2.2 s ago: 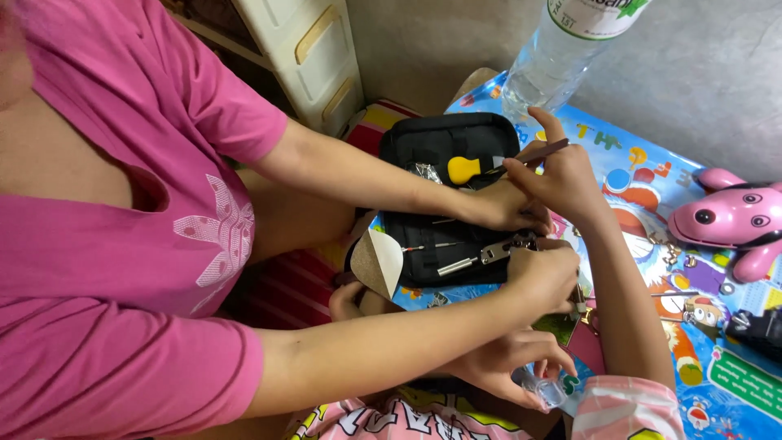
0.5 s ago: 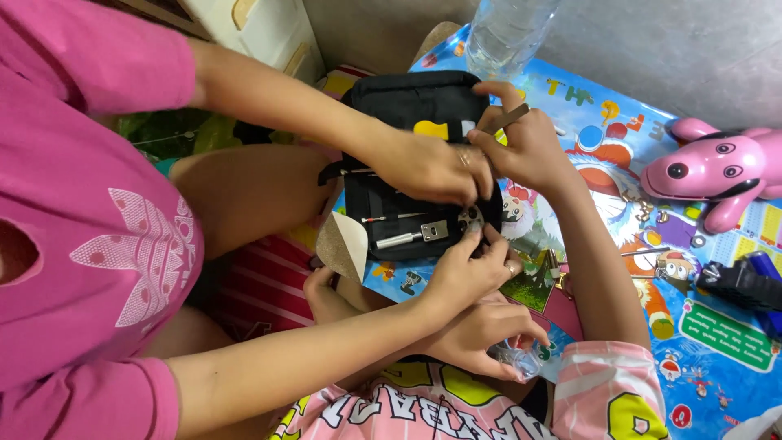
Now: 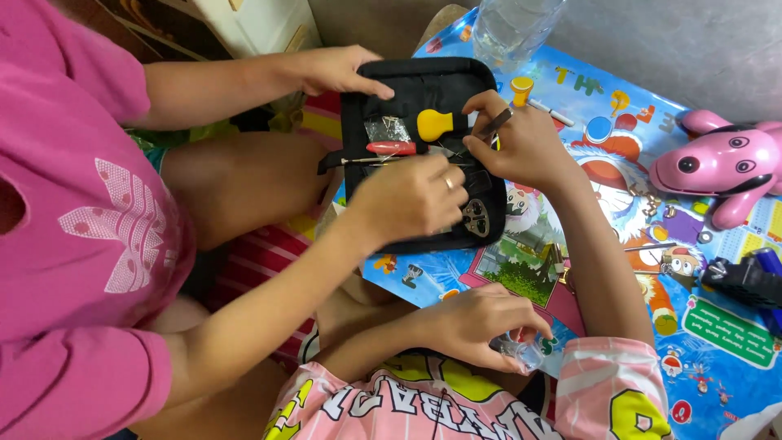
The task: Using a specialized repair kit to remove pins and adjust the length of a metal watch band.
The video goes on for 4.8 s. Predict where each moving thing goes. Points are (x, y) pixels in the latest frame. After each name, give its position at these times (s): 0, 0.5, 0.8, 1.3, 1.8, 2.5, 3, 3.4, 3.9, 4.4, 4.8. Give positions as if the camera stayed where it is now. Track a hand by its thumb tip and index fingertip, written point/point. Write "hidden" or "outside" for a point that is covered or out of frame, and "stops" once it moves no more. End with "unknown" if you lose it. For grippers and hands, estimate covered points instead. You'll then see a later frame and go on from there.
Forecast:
metal tweezers: (491, 127) (490, 126) (498, 124) (477, 137) (589, 157) (515, 274) (537, 169) (474, 137) (477, 136) (469, 142) (478, 134)
small clear zip bag of watch pins: (520, 350) (519, 350) (518, 327) (518, 324) (498, 286) (484, 279) stops
left hand: (522, 370)/(544, 336) (520, 369)/(542, 336) (513, 346)/(527, 308) (515, 345)/(527, 306) (503, 309)/(496, 269) (489, 302)/(478, 256) (492, 301)/(479, 259) (504, 300)/(482, 263) (493, 304)/(483, 261) stops
right hand: (475, 141)/(471, 113) (476, 145)/(477, 130) (475, 141)/(473, 110) (466, 149)/(458, 120) (539, 183)/(532, 160) (510, 282)/(475, 265) (499, 189)/(504, 165) (456, 155)/(454, 126) (458, 151)/(456, 117) (457, 153)/(456, 112) (461, 144)/(463, 108)

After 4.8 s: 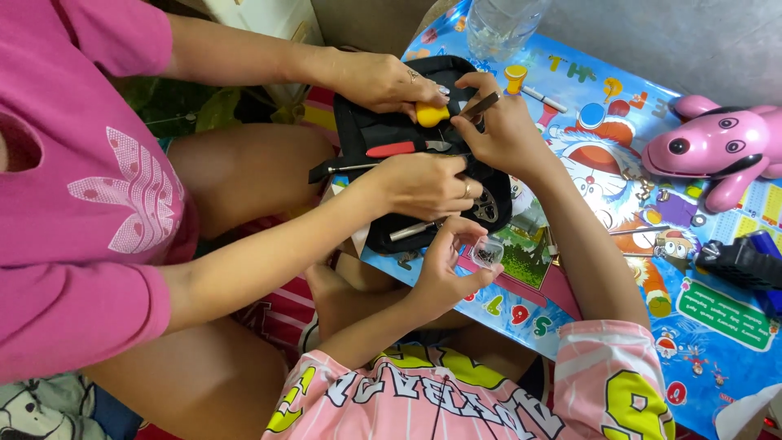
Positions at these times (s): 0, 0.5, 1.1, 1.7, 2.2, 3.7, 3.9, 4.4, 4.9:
metal tweezers: (477, 109) (556, 80) (653, 124) (630, 138) (647, 150) (375, 136) (390, 162) (411, 180) (417, 197)
small clear zip bag of watch pins: (486, 252) (486, 253) (487, 254) (486, 250) (493, 255) (523, 315) (517, 301) (514, 307) (538, 310)
black watch repair kit case: (423, 153) (423, 153) (423, 153) (423, 153) (423, 153) (471, 161) (469, 153) (460, 157) (467, 163)
left hand: (493, 275)/(484, 235) (492, 274)/(483, 234) (493, 274)/(485, 234) (492, 270)/(484, 234) (494, 275)/(492, 238) (494, 287)/(504, 257) (480, 287)/(490, 259) (517, 321)/(536, 296) (538, 324)/(562, 300)
right hand: (460, 120)/(461, 83) (516, 89)/(535, 42) (589, 112)/(664, 59) (569, 124)/(640, 64) (582, 127)/(671, 58) (374, 159)/(345, 125) (387, 174)/(354, 143) (402, 198)/(379, 159) (408, 204)/(380, 174)

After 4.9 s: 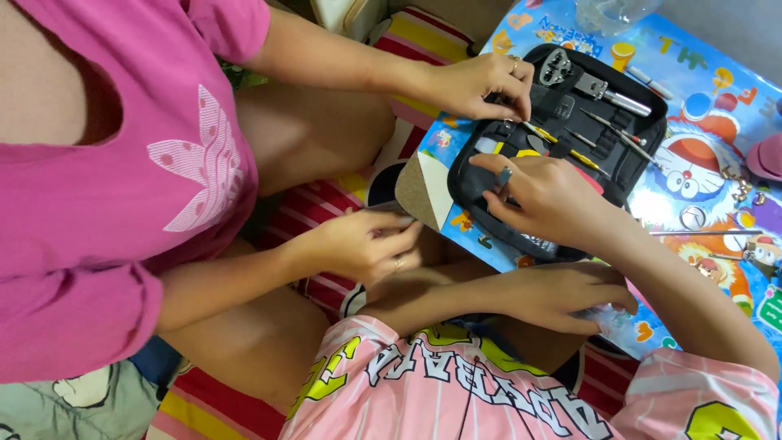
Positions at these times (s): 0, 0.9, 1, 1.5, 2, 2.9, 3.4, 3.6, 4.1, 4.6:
metal tweezers: (502, 183) (562, 185) (565, 184) (479, 197) (471, 201) (483, 216) (473, 218) (472, 217) (474, 213) (467, 213)
small clear zip bag of watch pins: (607, 315) (549, 326) (546, 322) (574, 309) (514, 344) hidden hidden hidden hidden hidden
black watch repair kit case: (557, 153) (475, 156) (475, 156) (510, 144) (519, 147) (510, 140) stops
left hand: (606, 329)/(636, 309) (545, 338)/(569, 324) (542, 336)/(566, 320) (413, 223)/(429, 219) (415, 196)/(427, 201) (402, 239)/(423, 221) (415, 239)/(436, 214) (415, 233)/(438, 205) (423, 228)/(437, 203) (430, 225)/(438, 197)
right hand: (490, 190)/(467, 154) (527, 198)/(551, 127) (527, 198)/(554, 127) (468, 210)/(452, 170) (459, 216)/(448, 207) (455, 212)/(452, 207) (450, 213)/(444, 205) (451, 211)/(448, 208) (449, 209)/(447, 205) (445, 206)/(443, 201)

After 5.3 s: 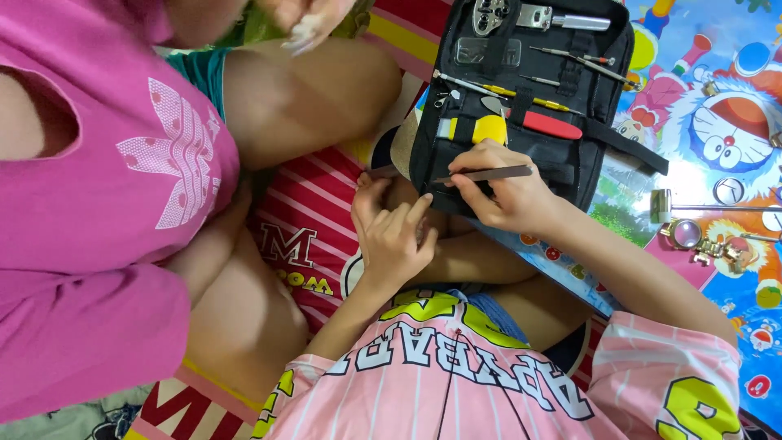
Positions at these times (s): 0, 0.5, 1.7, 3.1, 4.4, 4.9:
metal tweezers: (481, 175) (476, 172) (536, 219) (495, 160) (494, 203) (527, 178)
small clear zip bag of watch pins: hidden hidden (430, 237) (407, 209) (425, 231) hidden
left hand: (432, 213)/(435, 181) (431, 214)/(430, 188) (443, 241)/(411, 242) (420, 190)/(409, 190) (456, 232)/(410, 237) (431, 205)/(442, 192)
right hand: (457, 173)/(453, 170) (452, 171)/(451, 168) (491, 218)/(491, 209) (471, 172)/(482, 180) (469, 216)/(461, 214) (493, 193)/(485, 172)

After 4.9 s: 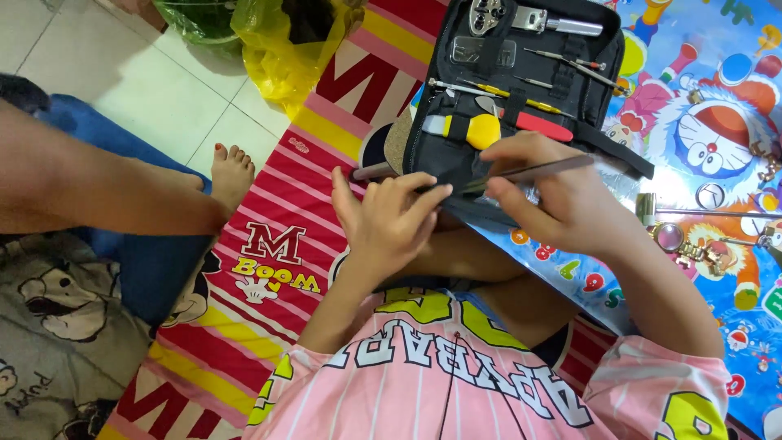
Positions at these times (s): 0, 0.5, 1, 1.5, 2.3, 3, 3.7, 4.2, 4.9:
metal tweezers: (532, 172) (512, 165) (493, 204) (500, 218) (452, 271) (546, 299) (462, 327) (454, 313) (456, 343)
small clear zip bag of watch pins: hidden hidden hidden (406, 241) (417, 241) (390, 280) (418, 282) (409, 281) (430, 326)
left hand: (430, 199)/(443, 185) (420, 192)/(434, 199) (433, 208)/(443, 203) (443, 229)/(364, 245) (442, 238)/(410, 250) (406, 250)/(373, 297) (432, 301)/(396, 306) (406, 300)/(396, 274) (418, 322)/(414, 329)
right hand: (495, 187)/(487, 166) (487, 176)/(481, 168) (470, 190)/(477, 194) (468, 231)/(466, 218) (425, 266)/(416, 258) (491, 274)/(480, 262) (438, 316)/(450, 284) (430, 282)/(428, 287) (447, 325)/(441, 335)

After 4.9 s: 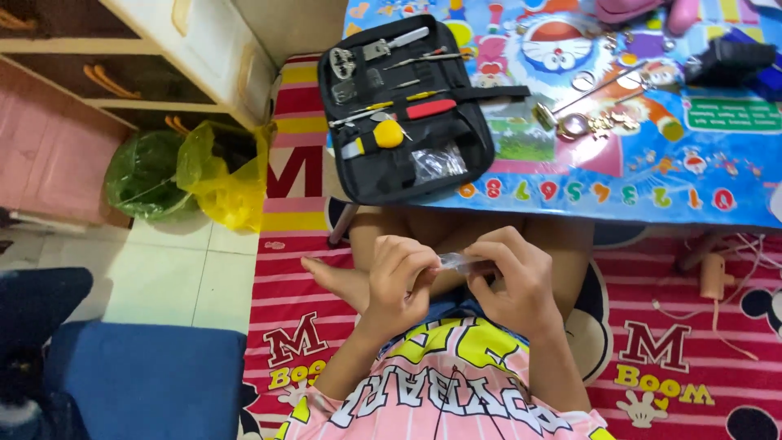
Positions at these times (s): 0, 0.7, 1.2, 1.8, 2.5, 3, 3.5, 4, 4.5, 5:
metal tweezers: (481, 266) (581, 373) (599, 377) (588, 376) (582, 349) (566, 321) (557, 290) (549, 300) (550, 302) (524, 312)
small clear zip bag of watch pins: (453, 262) (562, 362) (577, 371) (575, 371) (560, 351) (540, 320) (499, 258) (382, 166) stops
left hand: (441, 261)/(441, 267) (560, 365)/(559, 358) (582, 379)/(568, 374) (575, 376)/(573, 375) (554, 355)/(555, 357) (538, 317)/(538, 317) (485, 253)/(487, 257) (366, 162)/(358, 155) (376, 190)/(384, 175) (383, 182)/(389, 171)
right hand: (468, 259)/(465, 264) (566, 355)/(558, 365) (583, 355)/(578, 376) (571, 364)/(572, 373) (566, 344)/(564, 342) (542, 314)/(544, 319) (538, 283)/(537, 276) (528, 293)/(533, 286) (533, 299)/(537, 291) (510, 302)/(505, 301)

